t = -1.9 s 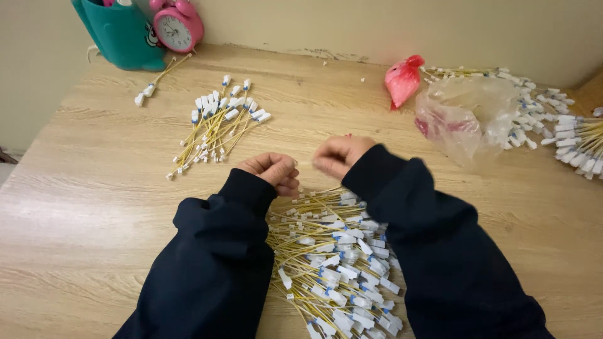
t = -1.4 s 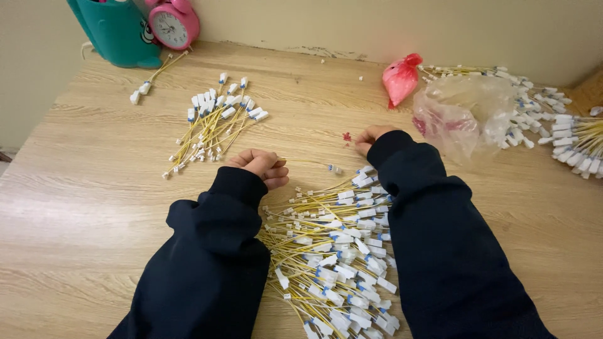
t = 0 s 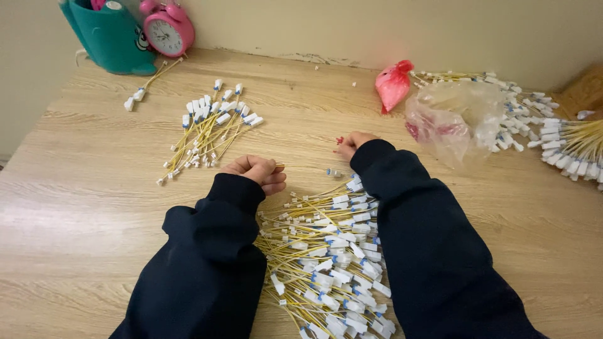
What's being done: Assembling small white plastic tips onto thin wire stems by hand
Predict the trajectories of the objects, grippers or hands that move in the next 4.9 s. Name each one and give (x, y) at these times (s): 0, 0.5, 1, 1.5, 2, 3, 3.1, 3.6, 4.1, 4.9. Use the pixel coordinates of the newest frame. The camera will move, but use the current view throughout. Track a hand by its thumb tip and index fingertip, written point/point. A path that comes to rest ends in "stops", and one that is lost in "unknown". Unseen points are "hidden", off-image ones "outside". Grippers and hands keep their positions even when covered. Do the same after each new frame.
yellow wire with white connectors: (307, 169) (311, 172) (307, 176) (303, 179) (295, 182) (301, 183) (301, 177) (302, 164) (303, 167) (304, 170)
left hand: (277, 162)/(270, 167) (286, 166)/(282, 157) (286, 162)/(286, 162) (281, 163)/(281, 163) (273, 162)/(280, 165) (283, 167)/(283, 166) (281, 164)/(281, 162) (276, 160)/(275, 149) stops
right hand: (340, 150)/(342, 153) (301, 152)/(303, 138) (285, 157)/(283, 142) (285, 162)/(285, 141) (285, 160)/(278, 162) (288, 161)/(281, 168) (288, 161)/(282, 167) (290, 161)/(284, 165) (288, 161)/(285, 170) (290, 166)/(281, 162)

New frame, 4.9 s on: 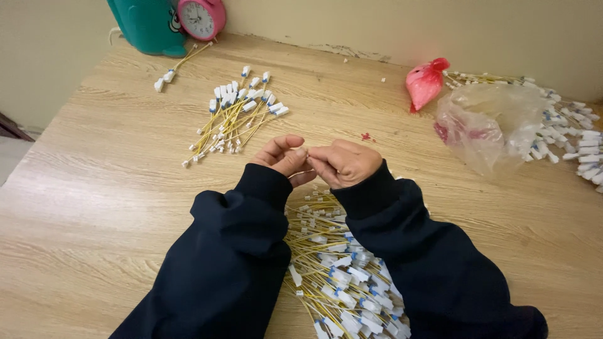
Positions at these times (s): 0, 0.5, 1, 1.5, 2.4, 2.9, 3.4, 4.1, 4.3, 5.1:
yellow wire with white connectors: (328, 164) (333, 163) (335, 160) (307, 147) hidden hidden hidden hidden hidden hidden
yellow wire with white connectors: hidden hidden hidden hidden (269, 228) (273, 238) (269, 227) (255, 208) (256, 210) (231, 187)
left hand: (302, 153)/(299, 145) (301, 153)/(301, 141) (301, 151)/(304, 142) (280, 137)/(274, 125) (277, 165)/(276, 146) (255, 205)/(266, 192) (250, 190)/(254, 184) (233, 165)/(235, 156) (235, 169)/(236, 157) (186, 147)/(184, 140)
right hand: (315, 158)/(308, 154) (314, 155)/(312, 148) (316, 152)/(311, 145) (314, 146)/(312, 140) (306, 177)/(310, 174) (338, 143)/(338, 138) (334, 132)/(333, 132) (342, 129)/(337, 124) (339, 136)/(337, 129) (342, 134)/(342, 125)

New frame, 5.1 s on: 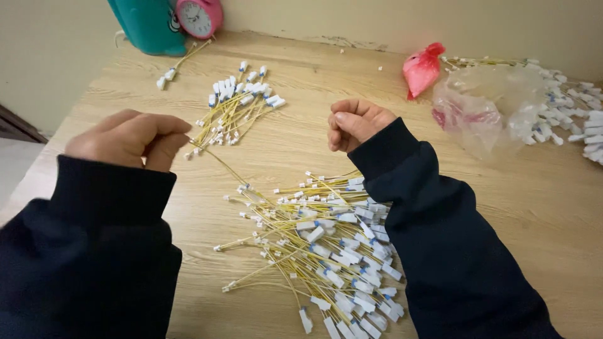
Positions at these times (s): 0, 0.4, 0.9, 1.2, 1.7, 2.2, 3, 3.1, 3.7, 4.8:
yellow wire with white connectors: (222, 165) (222, 116) (332, 123) (327, 133) (330, 140) (332, 142) (333, 146) (333, 146) (325, 137) (326, 142)
left hand: (183, 132)/(182, 125) (179, 110)/(171, 91) (300, 127)/(297, 120) (303, 135)/(303, 126) (307, 140)/(311, 135) (306, 147)/(308, 143) (306, 148)/(308, 145) (308, 150)/(311, 146) (301, 141)/(299, 128) (302, 142)/(299, 126)
right hand: (337, 119)/(336, 110) (335, 113)/(331, 109) (317, 122)/(314, 120) (313, 126)/(310, 126) (306, 130)/(302, 127) (302, 140)/(300, 131) (307, 142)/(299, 141) (309, 141)/(301, 143) (309, 136)/(307, 133) (307, 135)/(305, 137)

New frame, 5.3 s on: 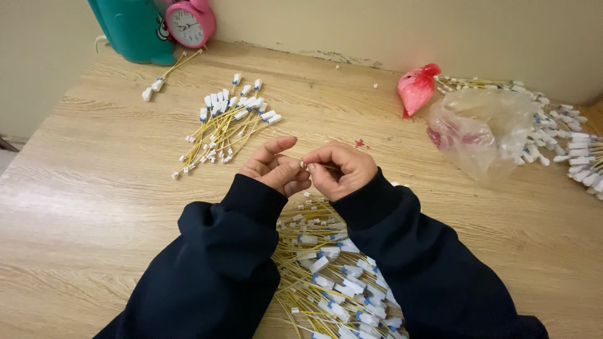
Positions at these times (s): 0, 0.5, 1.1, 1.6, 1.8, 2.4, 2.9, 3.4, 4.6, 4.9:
yellow wire with white connectors: (330, 169) (331, 171) (331, 171) (259, 133) (251, 129) (257, 129) stops
yellow wire with white connectors: hidden hidden hidden (329, 210) (328, 210) (330, 201) (322, 178) (311, 165) (324, 187) (323, 191)
left hand: (297, 164)/(294, 145) (301, 167)/(300, 148) (301, 167)/(297, 140) (235, 139)/(225, 130) (220, 137)/(214, 130) (307, 175)/(312, 175) (287, 165)/(294, 160) (276, 160)/(277, 157) (302, 172)/(304, 169) (299, 171)/(302, 169)
right hand: (313, 162)/(307, 158) (309, 167)/(306, 158) (306, 166)/(305, 160) (317, 205)/(324, 198) (321, 210)/(330, 204) (329, 200)/(337, 197) (333, 185)/(326, 180) (380, 153)/(375, 145) (308, 159)/(310, 161) (304, 168)/(302, 172)

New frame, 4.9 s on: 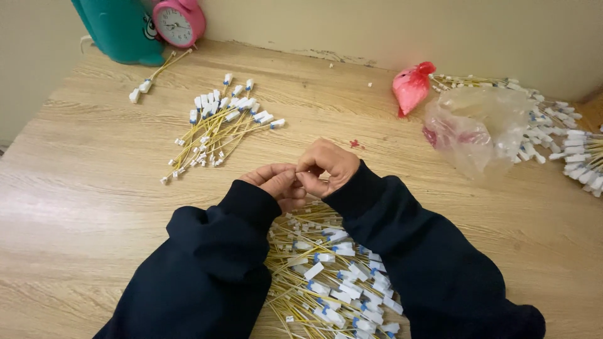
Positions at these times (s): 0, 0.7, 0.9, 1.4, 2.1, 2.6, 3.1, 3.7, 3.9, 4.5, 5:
yellow wire with white connectors: (317, 193) (315, 190) (316, 190) (315, 191) (316, 190) (317, 189) (317, 170) (317, 172) stops
right hand: (296, 170)/(295, 174) (299, 176)/(307, 186) (295, 169)/(297, 180) (296, 174)/(292, 172) (298, 177)/(291, 175) (302, 171)/(299, 178) (300, 168)/(295, 170) (298, 174)/(296, 182) (293, 171)/(292, 179) (296, 172)/(296, 180) (301, 171)/(296, 165)

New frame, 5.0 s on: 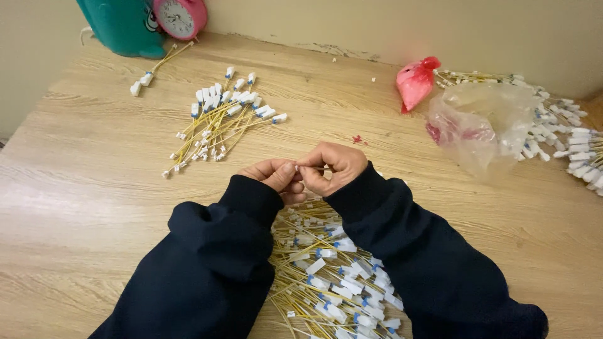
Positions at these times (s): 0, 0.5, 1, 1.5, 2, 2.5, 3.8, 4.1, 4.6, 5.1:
yellow wire with white connectors: (324, 169) (325, 165) (291, 142) (325, 163) (327, 168) (303, 153) (249, 124) stops
yellow wire with white connectors: hidden hidden hidden hidden hidden hidden (334, 193) (331, 190) (331, 188) (329, 168)
left hand: (293, 165)/(296, 168) (291, 164)/(295, 165) (260, 143)/(265, 147) (287, 163)/(292, 160) (291, 163)/(295, 161) (266, 143)/(267, 143) (292, 164)/(300, 161) (298, 169)/(302, 156) (296, 168)/(300, 161) (288, 168)/(288, 161)
right hand: (304, 166)/(299, 160) (305, 162)/(298, 155) (319, 143)/(315, 139) (303, 162)/(299, 158) (302, 164)/(300, 160) (307, 161)/(305, 147) (332, 199)/(336, 203) (331, 194)/(335, 196) (333, 188)/(335, 201) (351, 158)/(348, 152)

